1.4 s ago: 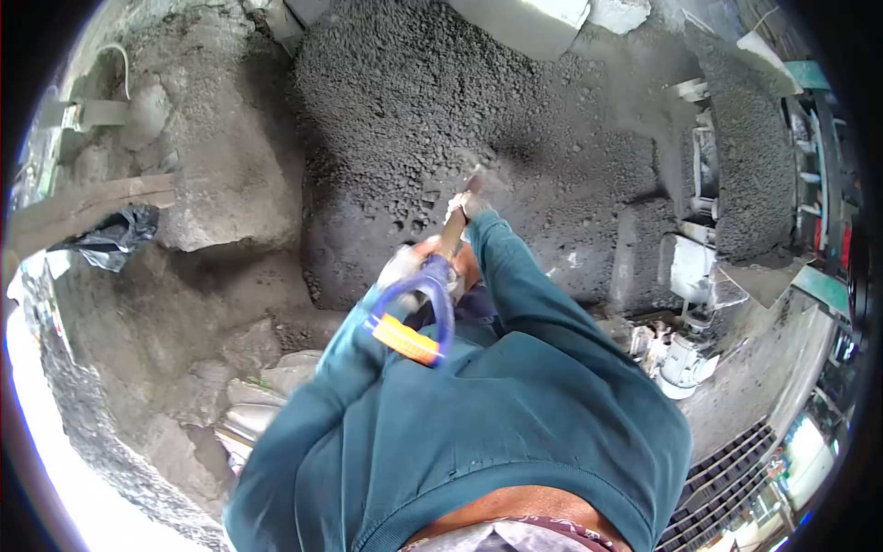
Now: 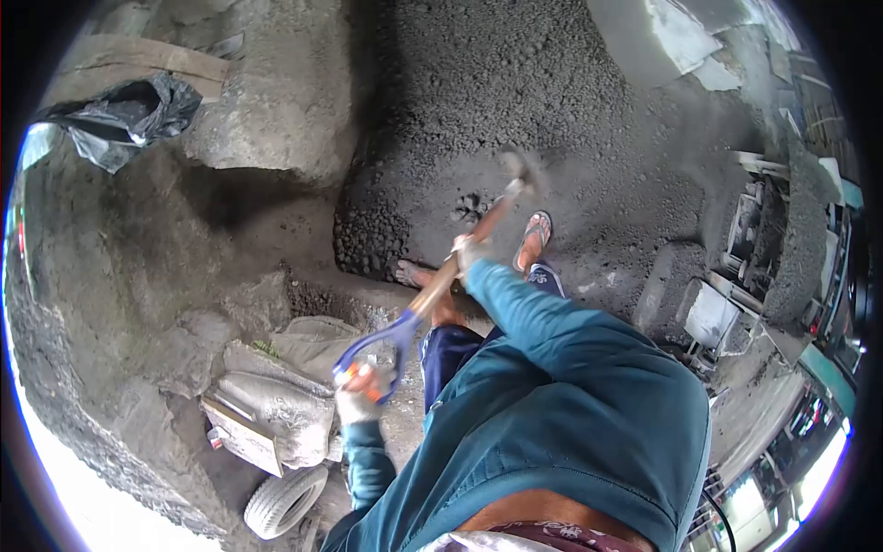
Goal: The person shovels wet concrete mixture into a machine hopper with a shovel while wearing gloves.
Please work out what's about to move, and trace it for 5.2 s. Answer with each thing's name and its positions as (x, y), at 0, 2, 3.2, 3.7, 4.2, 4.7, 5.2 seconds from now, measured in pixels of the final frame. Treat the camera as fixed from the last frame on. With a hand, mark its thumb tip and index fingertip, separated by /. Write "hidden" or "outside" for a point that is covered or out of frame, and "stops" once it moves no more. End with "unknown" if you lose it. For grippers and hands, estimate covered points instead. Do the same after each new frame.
shovel with wooden shaft and blue-orange grip: (461, 259) (351, 289) (725, 294) (780, 287) (796, 305) (708, 296) (811, 301)
left hand: (368, 367)/(367, 369) (246, 379)/(272, 371) (767, 320)/(767, 316) (796, 296)/(796, 289) (805, 311)/(805, 306) (741, 326)/(742, 318) (805, 305)/(803, 301)
right hand: (461, 237)/(465, 240) (355, 263)/(361, 263) (551, 407)/(549, 398) (668, 374)/(664, 369) (698, 373)/(694, 373) (542, 346)/(540, 344) (787, 328)/(775, 324)

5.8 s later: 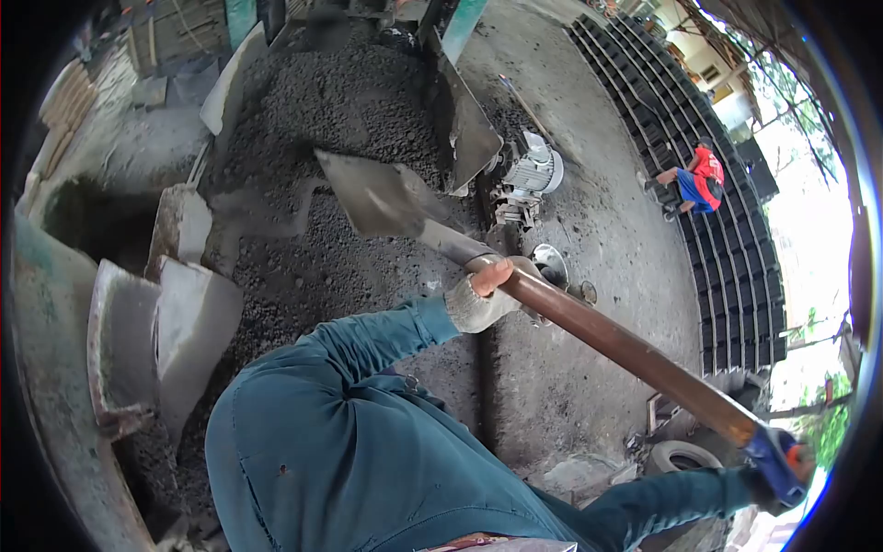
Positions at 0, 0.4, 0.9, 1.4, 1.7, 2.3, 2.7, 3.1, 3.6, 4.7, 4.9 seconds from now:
shovel with wooden shaft and blue-orange grip: (524, 288) (382, 124) (395, 115) (416, 351) (415, 410) (378, 418) (302, 349) (391, 405) (368, 375) (467, 475) (449, 452)
left hand: (498, 252)/(536, 276) (320, 134)/(371, 130) (363, 79)/(369, 86) (372, 338)/(377, 347) (379, 402)/(382, 404) (422, 539)/(411, 521) (356, 411)/(362, 406) (480, 485)/(480, 486) (414, 441)/(417, 441) (548, 521)/(548, 520) (528, 507)/(527, 506)

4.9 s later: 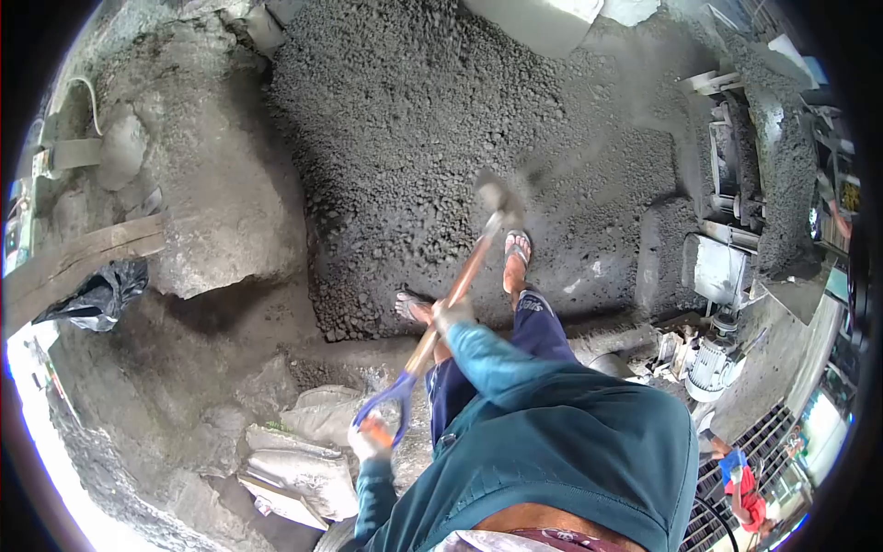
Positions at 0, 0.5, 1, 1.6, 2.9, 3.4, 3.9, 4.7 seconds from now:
shovel with wooden shaft and blue-orange grip: (453, 301) (492, 235) (484, 247) (323, 332) (282, 326) (327, 396) (384, 301) (337, 340)
left hand: (371, 414)/(371, 412) (426, 332)/(428, 330) (418, 349)/(417, 347) (351, 438)/(353, 443) (306, 423)/(310, 424) (315, 492)/(317, 496) (321, 370)/(326, 371) (320, 441)/(322, 444)
right hand: (443, 297)/(451, 294) (484, 221)/(489, 231) (477, 241)/(480, 246) (331, 334)/(337, 325) (289, 331)/(301, 324) (326, 399)/(338, 397) (396, 283)/(405, 281) (343, 332)/(348, 332)

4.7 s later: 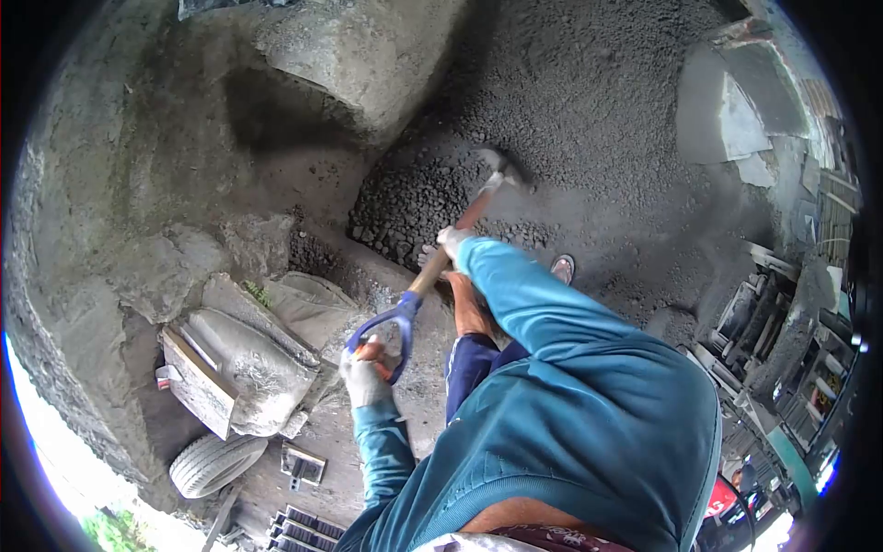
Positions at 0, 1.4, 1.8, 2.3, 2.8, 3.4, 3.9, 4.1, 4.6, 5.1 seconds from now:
shovel with wooden shaft and blue-orange grip: (455, 237) (633, 293) (565, 298) (504, 312) (470, 279) (660, 262) (676, 144) (524, 179) (546, 98) (619, 186)
left hand: (373, 343)/(374, 348) (578, 331)/(575, 329) (492, 338)/(491, 335) (414, 438)/(406, 430) (408, 397)/(402, 393) (702, 439)/(691, 419) (456, 168)/(484, 197) (351, 298)/(380, 305) (415, 142)/(435, 161) (439, 213)/(458, 244)
right hand: (435, 234)/(436, 238) (615, 278)/(608, 287) (545, 281)/(536, 286) (468, 293)/(467, 290) (437, 264)/(436, 266) (607, 206)/(612, 206) (683, 125)/(684, 131) (522, 158)/(517, 162) (542, 81)/(543, 86) (643, 161)/(641, 164)

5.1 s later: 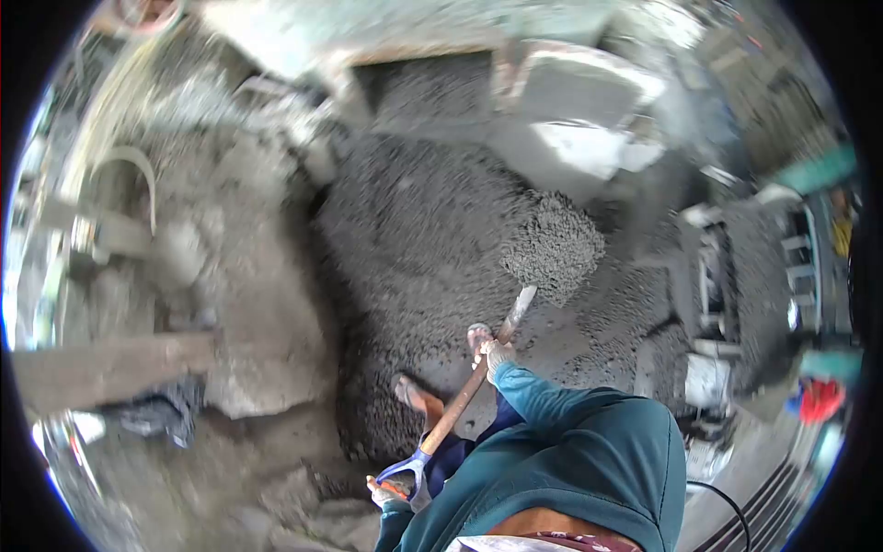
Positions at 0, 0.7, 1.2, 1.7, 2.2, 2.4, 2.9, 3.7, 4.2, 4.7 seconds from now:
shovel with wooden shaft and blue-orange grip: (477, 377) (752, 293) (431, 352) (396, 327) (475, 360) (569, 311) (783, 319) (529, 486) (500, 449) (403, 497)
left hand: (364, 475)/(386, 486) (649, 371)/(643, 340) (328, 452)/(342, 459) (311, 428)/(325, 434) (349, 446)/(367, 462) (376, 368)/(390, 376) (696, 371)/(700, 353) (421, 549)/(412, 540) (454, 530)/(449, 526) outside
right hand: (487, 338)/(488, 341) (765, 261)/(760, 263) (430, 336)/(428, 339) (390, 312)/(393, 315) (478, 332)/(480, 334) (589, 280)/(590, 288) (787, 287)/(782, 296) (549, 445)/(548, 442) (496, 415)/(497, 417) (401, 473)/(405, 474)

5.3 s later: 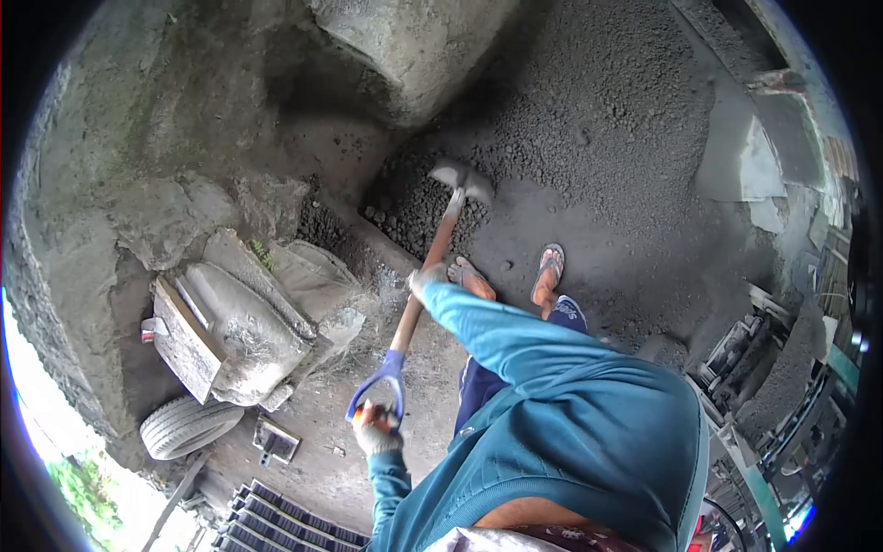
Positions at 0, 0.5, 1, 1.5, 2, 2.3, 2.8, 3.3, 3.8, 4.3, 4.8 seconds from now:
shovel with wooden shaft and blue-orange grip: (429, 270) (488, 252) (425, 312) (701, 343) (711, 396) (694, 390) (783, 412) (720, 390) (756, 406) (781, 465) (811, 456)
left hand: (370, 400)/(369, 407) (402, 342)/(398, 345) (318, 363)/(356, 359) (663, 255)/(660, 256) (744, 424)/(741, 421) (735, 429)/(736, 425) (781, 417)/(780, 412) (749, 424)/(753, 419) (761, 419)/(761, 415) (781, 459)/(778, 461) (814, 435)/(793, 465)
right hand: (418, 273)/(439, 269) (480, 237)/(478, 241) (415, 275)/(420, 277) (741, 465)/(744, 438) (552, 462)/(554, 459) (517, 419)/(512, 415) (747, 434)/(744, 432) (605, 374)/(602, 373) (705, 390)/(702, 388) outside unknown

